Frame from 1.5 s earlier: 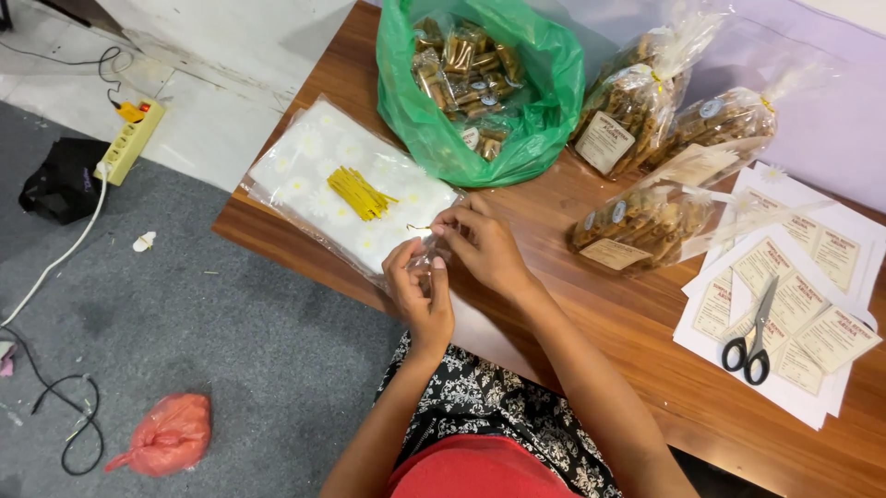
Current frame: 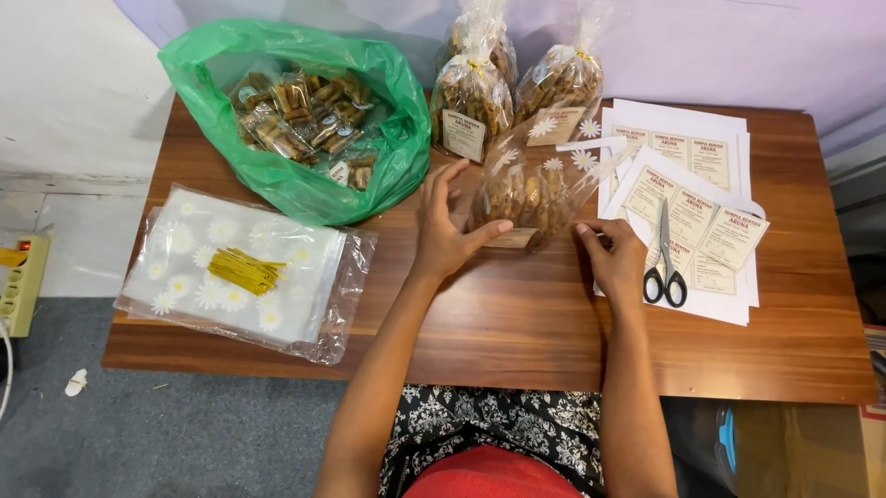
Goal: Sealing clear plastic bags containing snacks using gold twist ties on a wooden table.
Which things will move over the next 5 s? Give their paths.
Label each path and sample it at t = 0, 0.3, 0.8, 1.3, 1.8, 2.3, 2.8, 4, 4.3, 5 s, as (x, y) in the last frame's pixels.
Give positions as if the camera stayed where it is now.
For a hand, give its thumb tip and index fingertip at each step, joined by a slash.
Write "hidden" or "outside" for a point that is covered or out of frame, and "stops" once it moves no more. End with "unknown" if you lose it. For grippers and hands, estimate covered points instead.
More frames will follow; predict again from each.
clear daisy-print bag of snacks: (529, 198) (534, 191) (522, 191) (531, 190) (541, 195) (535, 206) (535, 213) (544, 221) stops
left hand: (510, 223)/(464, 162) (532, 220)/(499, 152) (523, 223)/(506, 161) (542, 220)/(521, 160) (560, 230)/(545, 173) (564, 227)/(552, 160) (559, 208)/(547, 188) (557, 204)/(558, 189) (562, 204)/(560, 192) (549, 198)/(545, 193)
right hand: (582, 227)/(583, 224) (588, 212)/(589, 207) (574, 195)/(564, 184) (597, 177)/(555, 175) (579, 199)/(568, 202) (588, 191)/(582, 194) (579, 194)/(576, 193) (577, 208)/(565, 176) (565, 212)/(546, 201) (564, 199)/(537, 191)

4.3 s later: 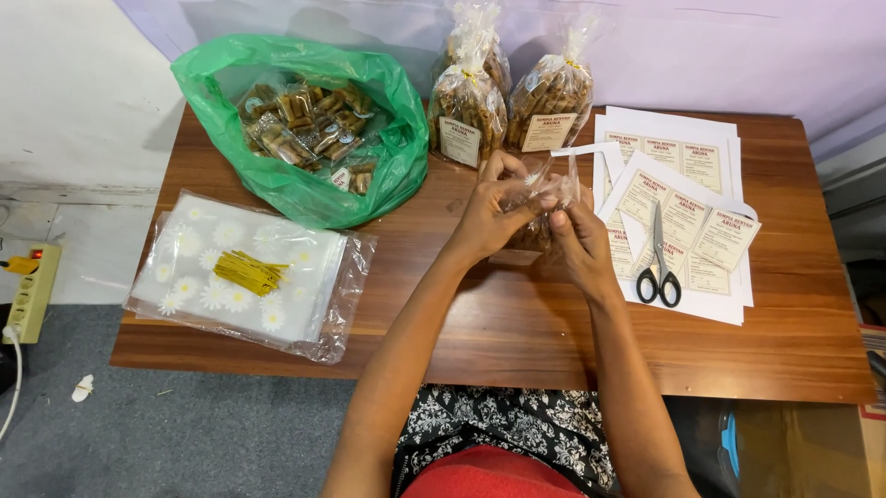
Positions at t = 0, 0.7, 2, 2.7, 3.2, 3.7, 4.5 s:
left hand: (552, 203)/(551, 192) (538, 197)/(535, 192) (527, 202)/(526, 184) (509, 187)/(508, 177) (508, 185)/(502, 173) (528, 204)/(519, 187) (537, 192)/(530, 202)

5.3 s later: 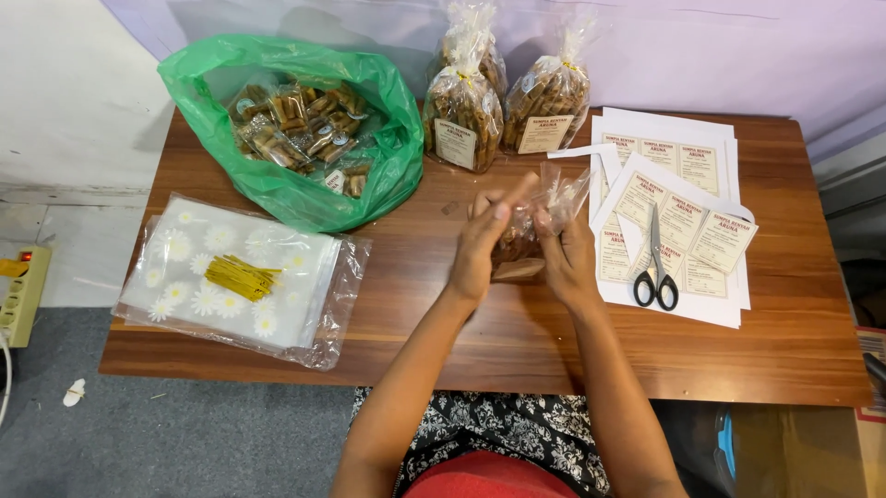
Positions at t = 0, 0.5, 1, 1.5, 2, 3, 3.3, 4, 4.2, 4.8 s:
clear daisy-print bag of snacks: (521, 238) (531, 236) (539, 241) (519, 244) (513, 252) (521, 261) (517, 246) (514, 224) (516, 224) (522, 224)
left hand: (507, 212)/(525, 181) (524, 223)/(530, 204) (537, 232)/(552, 212) (529, 221)/(549, 207) (547, 219)/(564, 230) (574, 241)/(529, 240) (548, 224)/(536, 237) (545, 206)/(563, 193) (548, 214)/(570, 177) (550, 209)/(515, 227)
right hand: (532, 216)/(525, 212) (550, 203)/(530, 205) (557, 214)/(550, 205) (544, 205)/(553, 172) (537, 206)/(545, 145) (735, 128)/(687, 165) (558, 220)/(575, 151) (553, 209)/(532, 195) (545, 209)/(526, 192) (550, 192)/(547, 181)

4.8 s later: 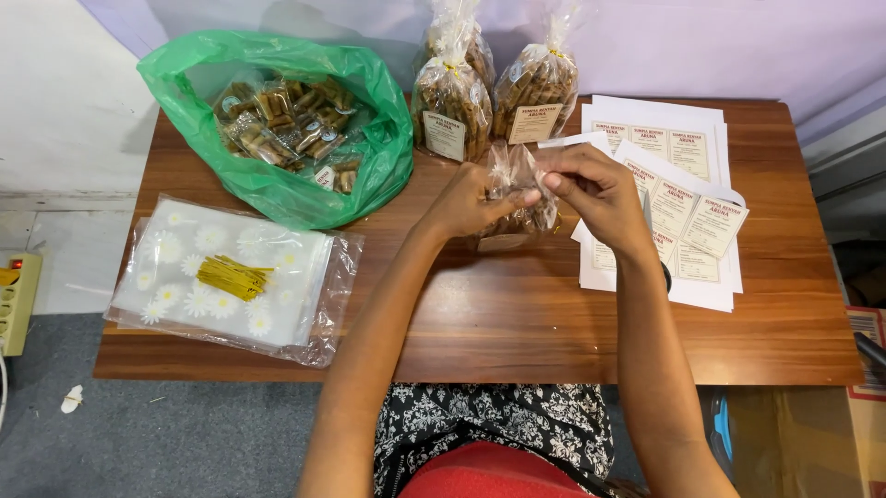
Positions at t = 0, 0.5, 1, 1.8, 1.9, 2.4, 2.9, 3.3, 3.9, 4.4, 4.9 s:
clear daisy-print bag of snacks: (514, 212) (515, 214) (520, 222) (513, 226) (511, 229) (511, 241) (513, 239) (510, 208) (507, 219) (511, 199) (502, 208)
left hand: (541, 195)/(507, 214) (542, 182)/(504, 205) (561, 182)/(510, 204) (543, 203)/(519, 219) (545, 211)/(516, 225) (549, 226)/(534, 229) (550, 228)/(560, 205) (520, 198)/(525, 192) (531, 197)/(532, 172) (530, 202)/(531, 183) (538, 207)/(529, 181)
right hand: (540, 178)/(537, 167) (560, 170)/(564, 162) (513, 240)/(546, 184) (539, 225)/(541, 227) (553, 237)/(542, 198) (556, 212)/(563, 210) (549, 193)/(544, 174) (548, 194)/(543, 143) (535, 222)/(547, 187) (509, 229)/(527, 187) (547, 181)/(552, 182)

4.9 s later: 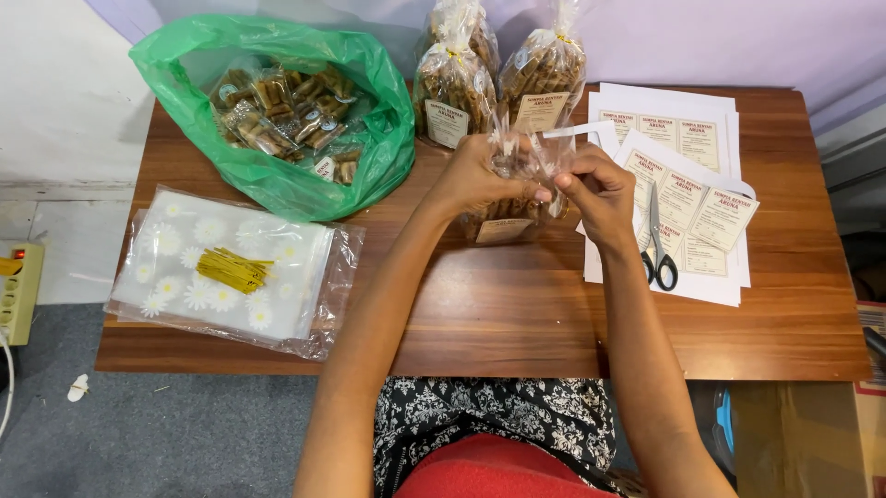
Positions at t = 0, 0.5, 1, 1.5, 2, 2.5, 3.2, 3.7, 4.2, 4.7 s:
clear daisy-print bag of snacks: (508, 202) (512, 206) (516, 221) (518, 226) (531, 204) (506, 200) (496, 201) (504, 203) stops
gold twist tie: hidden hidden hidden hidden (563, 215) (569, 221) (577, 228) (575, 177) (541, 190) hidden
left hand: (545, 202)/(536, 175) (555, 202)/(528, 201) (573, 216)/(568, 189) (571, 205)/(582, 154) (538, 175)/(549, 183) (520, 153)/(525, 157) (519, 172)/(522, 186) (537, 169)/(561, 161) (530, 181)/(548, 175) (535, 177)/(539, 185)
right hand: (554, 175)/(560, 175) (555, 162)/(572, 140) (551, 184)/(557, 176) (579, 197)/(565, 120) (588, 127)/(552, 114) (545, 180)/(535, 164) (578, 217)/(591, 213) (570, 187)/(573, 166) (539, 182)/(543, 184) (563, 174)/(562, 169)

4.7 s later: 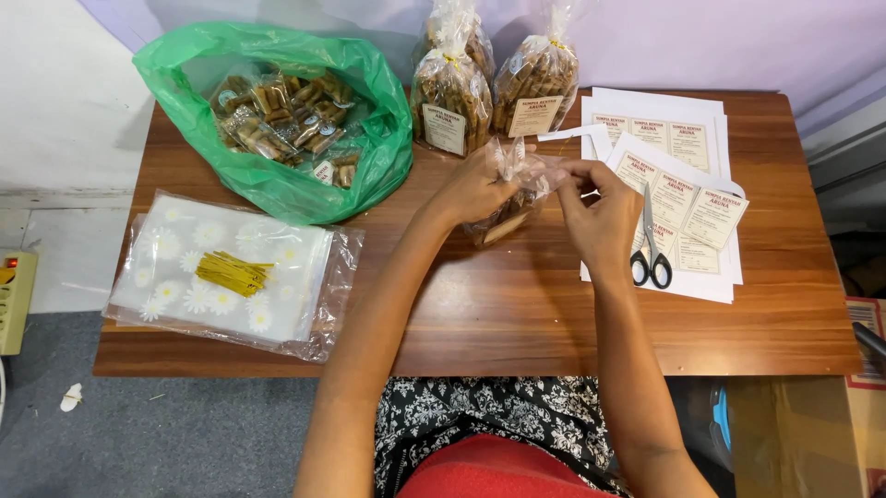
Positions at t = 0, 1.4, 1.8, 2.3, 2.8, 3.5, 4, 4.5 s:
clear daisy-print bag of snacks: (501, 202) (506, 205) (506, 204) (511, 203) (517, 200) (530, 192) (532, 193) (522, 194)
left hand: (529, 176)/(534, 184) (547, 181)/(562, 109) (564, 189)/(566, 123) (514, 177)/(537, 162) (521, 169)/(525, 167) (516, 183)/(525, 185) (527, 183)/(534, 180) (522, 199)/(536, 186)
right hand: (557, 172)/(555, 167) (512, 206)/(524, 207) (518, 177)/(536, 212) (516, 172)/(529, 200) (522, 168)/(533, 196) (538, 168)/(548, 189) (540, 168)/(543, 189) (536, 169)/(538, 183)

